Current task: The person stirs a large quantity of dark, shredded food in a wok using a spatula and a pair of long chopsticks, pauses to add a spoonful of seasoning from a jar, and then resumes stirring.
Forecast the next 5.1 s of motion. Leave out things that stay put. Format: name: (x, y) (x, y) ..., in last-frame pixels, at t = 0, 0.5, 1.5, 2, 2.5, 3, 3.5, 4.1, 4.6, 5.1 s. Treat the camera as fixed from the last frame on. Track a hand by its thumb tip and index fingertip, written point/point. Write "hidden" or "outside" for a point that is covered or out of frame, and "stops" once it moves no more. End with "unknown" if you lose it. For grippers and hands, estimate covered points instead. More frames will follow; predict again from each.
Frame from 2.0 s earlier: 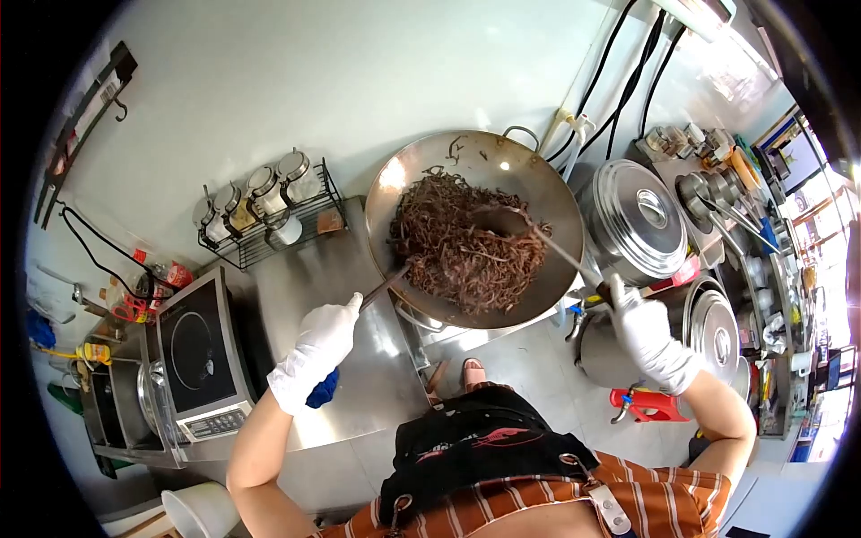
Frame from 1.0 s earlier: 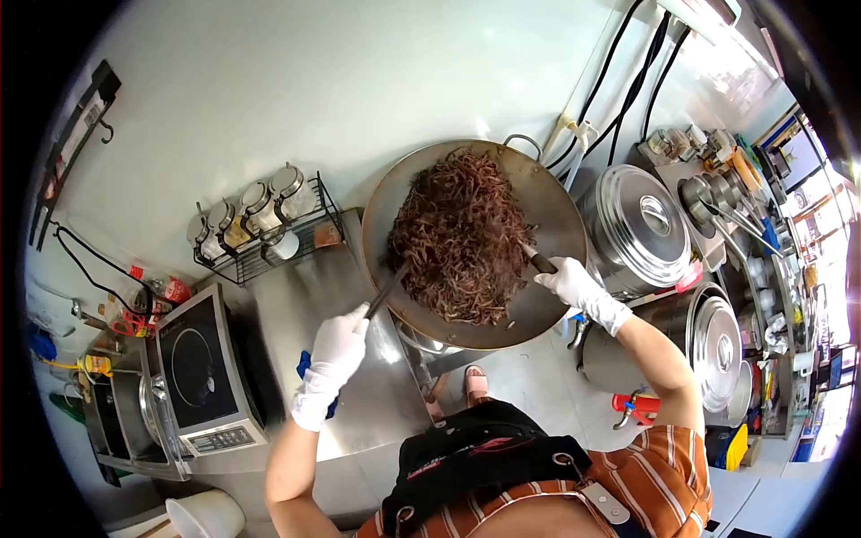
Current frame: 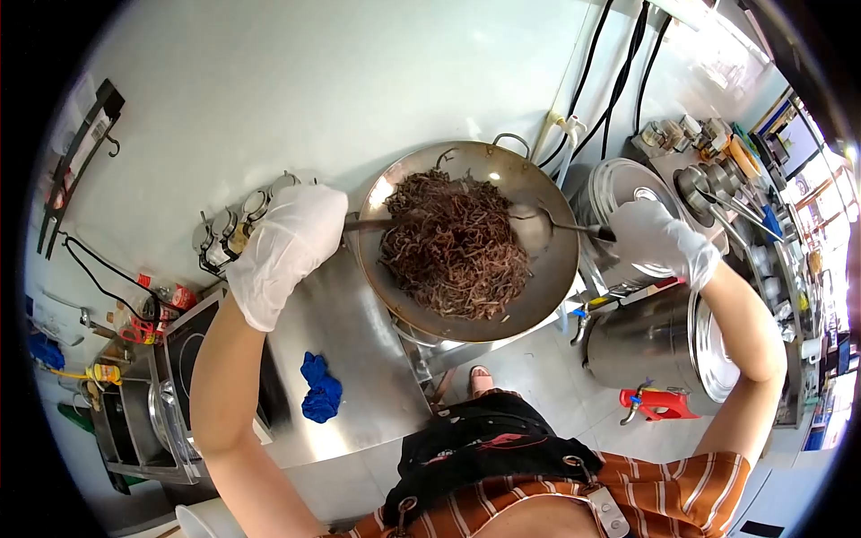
metal spatula with dark handle: (565, 226) (512, 267) (520, 245) (560, 235) (517, 274) (530, 259) (528, 236) (541, 236) (546, 214) (582, 224)
pair of long wooden chopsticks: (369, 225) (389, 253) (390, 255) (347, 266) (402, 270) (409, 269) (411, 254) (389, 259) (371, 256) (351, 231)
left hand: (320, 226)/(318, 226) (374, 273)/(369, 274) (376, 284)/(374, 276) (312, 284)/(304, 284) (389, 289)/(387, 291) (395, 296)/(394, 289) (394, 289)/(396, 277) (362, 281)/(361, 278) (331, 261)/(324, 261) (308, 242)/(305, 244)
right hand: (623, 244)/(629, 243) (520, 289)/(527, 291) (538, 285)/(548, 267) (605, 248)/(616, 246) (518, 293)/(524, 296) (536, 292)/(546, 285) (537, 279)/(551, 254) (568, 275)/(572, 249) (602, 244)/(601, 237) (620, 230)/(623, 228)

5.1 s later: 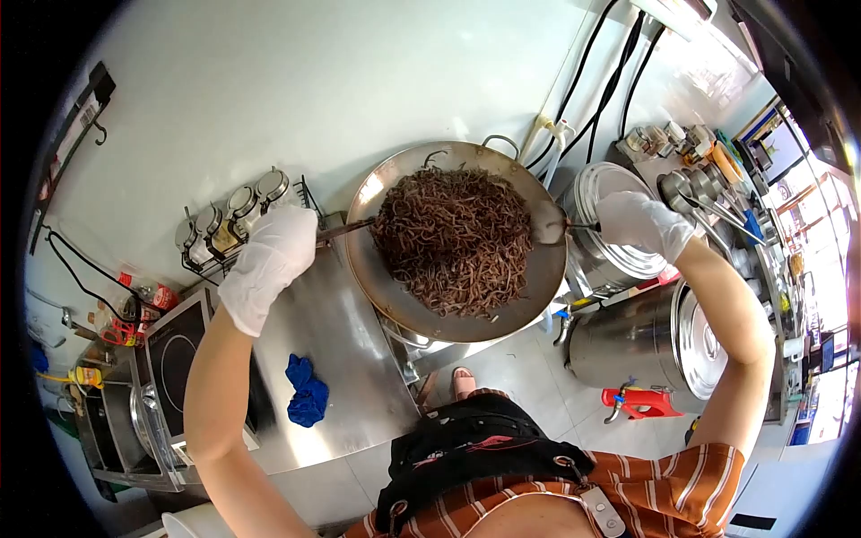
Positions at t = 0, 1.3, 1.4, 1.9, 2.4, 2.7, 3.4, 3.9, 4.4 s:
metal spatula with dark handle: (573, 226) (561, 198) (564, 198) (572, 239) (532, 271) (526, 281) (507, 276) (527, 250) (538, 198)
pair of long wooden chopsticks: (344, 229) (367, 254) (368, 254) (365, 251) (366, 252) (368, 254) (368, 254) (362, 249) (347, 219)
left hand: (300, 239)/(296, 242) (336, 277)/(336, 279) (335, 282)/(334, 285) (336, 272)/(332, 275) (335, 274)/(330, 269) (338, 277)/(332, 269) (342, 277)/(339, 271) (334, 270)/(326, 269) (292, 235)/(298, 227)
right hand: (612, 233)/(614, 230) (616, 238)/(614, 231) (611, 242)/(609, 241) (615, 279)/(617, 275) (543, 317)/(552, 323) (580, 248)/(565, 260) (484, 319)/(486, 295) (525, 315)/(528, 296) (578, 248)/(578, 222)

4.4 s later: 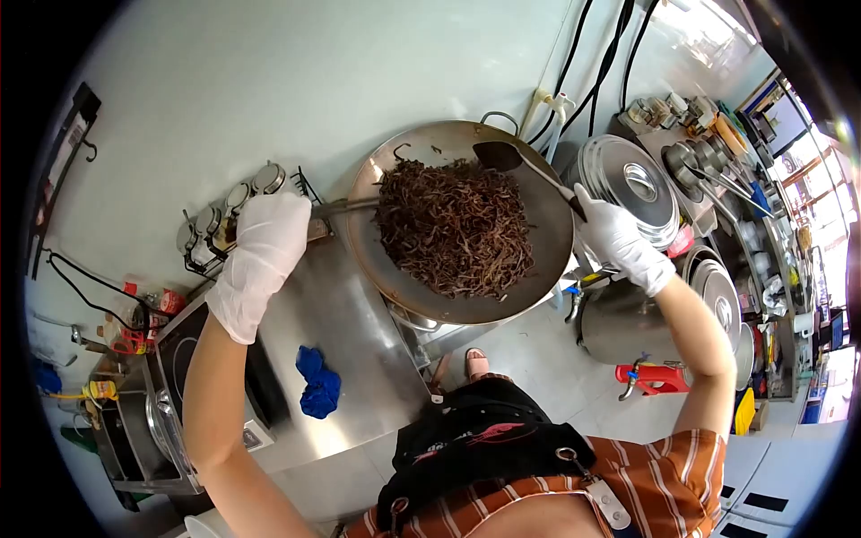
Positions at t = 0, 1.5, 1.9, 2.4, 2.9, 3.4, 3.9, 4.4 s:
metal spatula with dark handle: (541, 172) (525, 213) (537, 211) (531, 240) (514, 254) (509, 240) (514, 207) (509, 186)
pair of long wooden chopsticks: (344, 206) (388, 227) (365, 247) (365, 254) (409, 251) (412, 237) (401, 222) (379, 240)
left hand: (289, 226)/(295, 218) (372, 266)/(372, 251) (348, 273)/(349, 261) (351, 279)/(351, 290) (402, 268)/(402, 261) (405, 265)/(403, 252) (388, 257)/(387, 238) (351, 258)/(353, 252)
right hand: (585, 221)/(583, 195) (550, 273)/(547, 223) (587, 270)/(565, 222) (548, 260)/(535, 248) (518, 278)/(518, 247) (515, 274)/(518, 238) (540, 266)/(535, 218) (559, 224)/(541, 199)

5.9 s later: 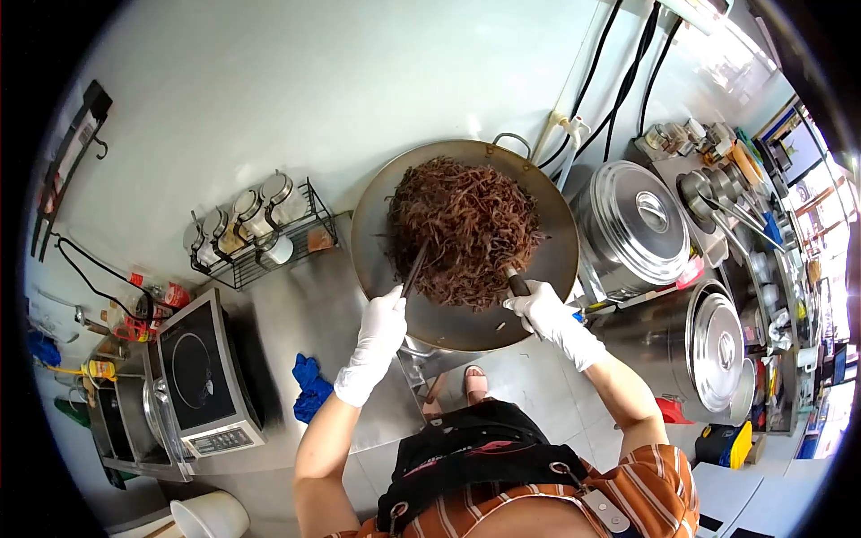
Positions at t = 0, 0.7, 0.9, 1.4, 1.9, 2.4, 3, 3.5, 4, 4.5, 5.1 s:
metal spatula with dark handle: (513, 276) (499, 249) (508, 240) (524, 227) (525, 230) (548, 219) (564, 245) (507, 232) (537, 285) (533, 244) (530, 224)
pair of long wooden chopsticks: (414, 269) (417, 237) (415, 226) (424, 218) (414, 254) (390, 251) (364, 218) (379, 229) (375, 290) (363, 298) (362, 295)
left hand: (404, 299)/(401, 287) (400, 280)/(398, 260) (396, 277)/(394, 253) (404, 271)/(402, 244) (380, 279)/(383, 267) (346, 265)/(350, 261) (336, 236)/(335, 238) (355, 255)/(357, 247) (327, 328)/(340, 301) (313, 335)/(327, 310) (317, 330)/(327, 309)
right hand: (507, 303)/(518, 304) (504, 297)/(513, 297) (512, 293)/(518, 285) (526, 283)/(534, 269) (557, 280)/(562, 249) (601, 255)/(601, 237) (588, 260)/(606, 269) (521, 279)/(531, 251) (595, 346)/(584, 308) (595, 262)/(578, 231) (611, 246)/(598, 219)

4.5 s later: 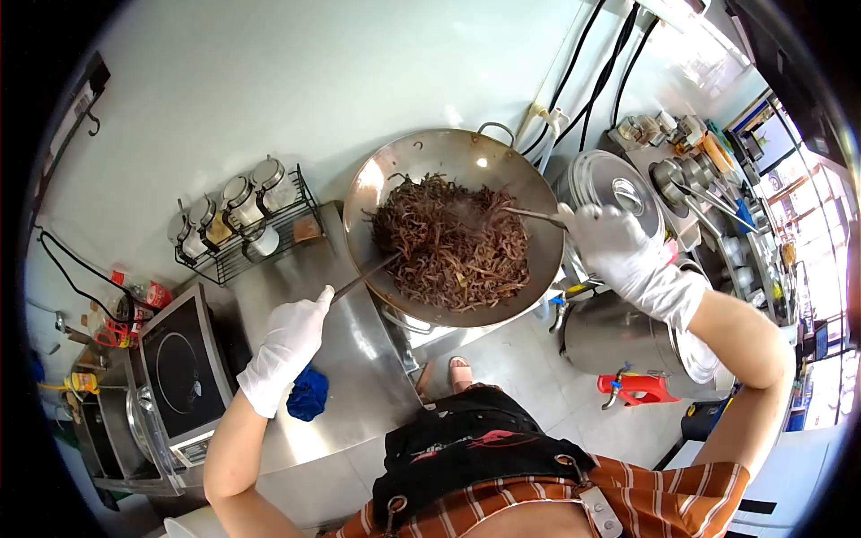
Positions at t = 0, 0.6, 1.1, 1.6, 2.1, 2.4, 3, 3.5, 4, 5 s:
metal spatula with dark handle: (533, 214) (529, 196) (563, 252) (503, 246) (521, 233) (531, 216) (534, 168) (567, 219) (511, 252) (526, 215)
pair of long wooden chopsticks: (365, 276) (363, 273) (359, 276) (372, 281) (374, 273) (394, 238) (381, 212) (354, 244) (402, 250) (420, 202)
left hand: (314, 317)/(327, 290) (319, 311)/(327, 289) (311, 316)/(322, 292) (346, 324)/(347, 306) (347, 320)/(346, 302) (364, 281)/(363, 266) (335, 225)/(332, 226) (308, 252)/(304, 252) (393, 265)/(390, 263) (398, 248)/(394, 235)
right hand: (590, 228)/(573, 201) (604, 213)/(590, 189) (601, 230)/(623, 224) (503, 259)/(505, 260) (534, 254)/(537, 250) (551, 245)/(556, 237) (579, 183)/(578, 172) (604, 205)/(613, 204) (508, 273)/(521, 280) (536, 253)/(546, 255)

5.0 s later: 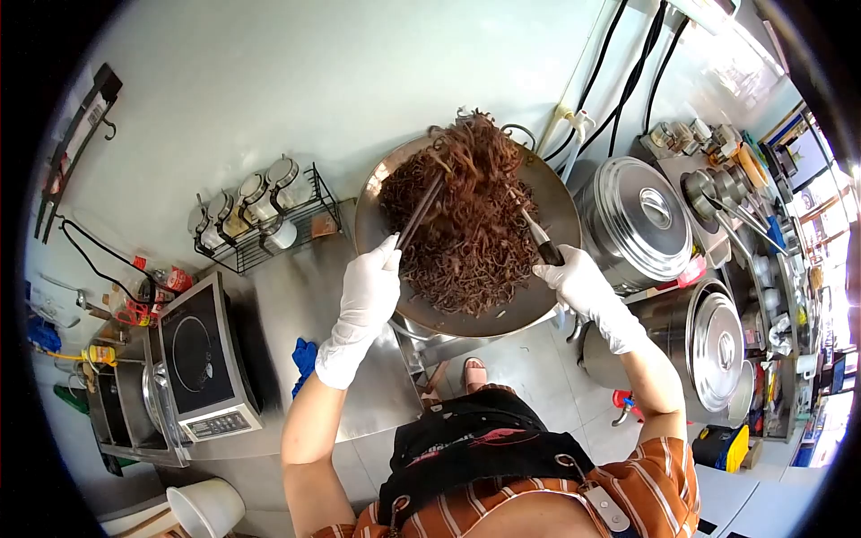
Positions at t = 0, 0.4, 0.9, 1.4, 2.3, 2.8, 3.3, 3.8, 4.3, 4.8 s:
metal spatula with dark handle: (533, 227) (538, 220) (535, 189) (556, 258) (528, 248) (546, 238) (572, 231) (534, 262) (537, 255) (549, 221)
pair of long wooden chopsticks: (421, 210) (392, 215) (360, 246) (378, 269) (410, 236) (396, 242) (355, 284) (429, 267) (422, 240) (409, 242)
left hand: (396, 255)/(394, 242) (358, 256)/(358, 245) (330, 275)/(329, 268) (349, 279)/(344, 284) (397, 262)/(396, 253) (379, 272)/(378, 258) (333, 299)/(335, 299) (415, 290)/(416, 286) (408, 270)/(406, 258) (383, 255)/(382, 251)
right hand: (539, 268)/(552, 270) (571, 261)/(572, 230) (595, 223)/(594, 203) (576, 276)/(579, 277) (528, 288)/(534, 266) (557, 287)/(566, 247) (589, 275)/(592, 247) (539, 297)/(544, 280) (535, 289)/(546, 261) (574, 272)/(574, 231)

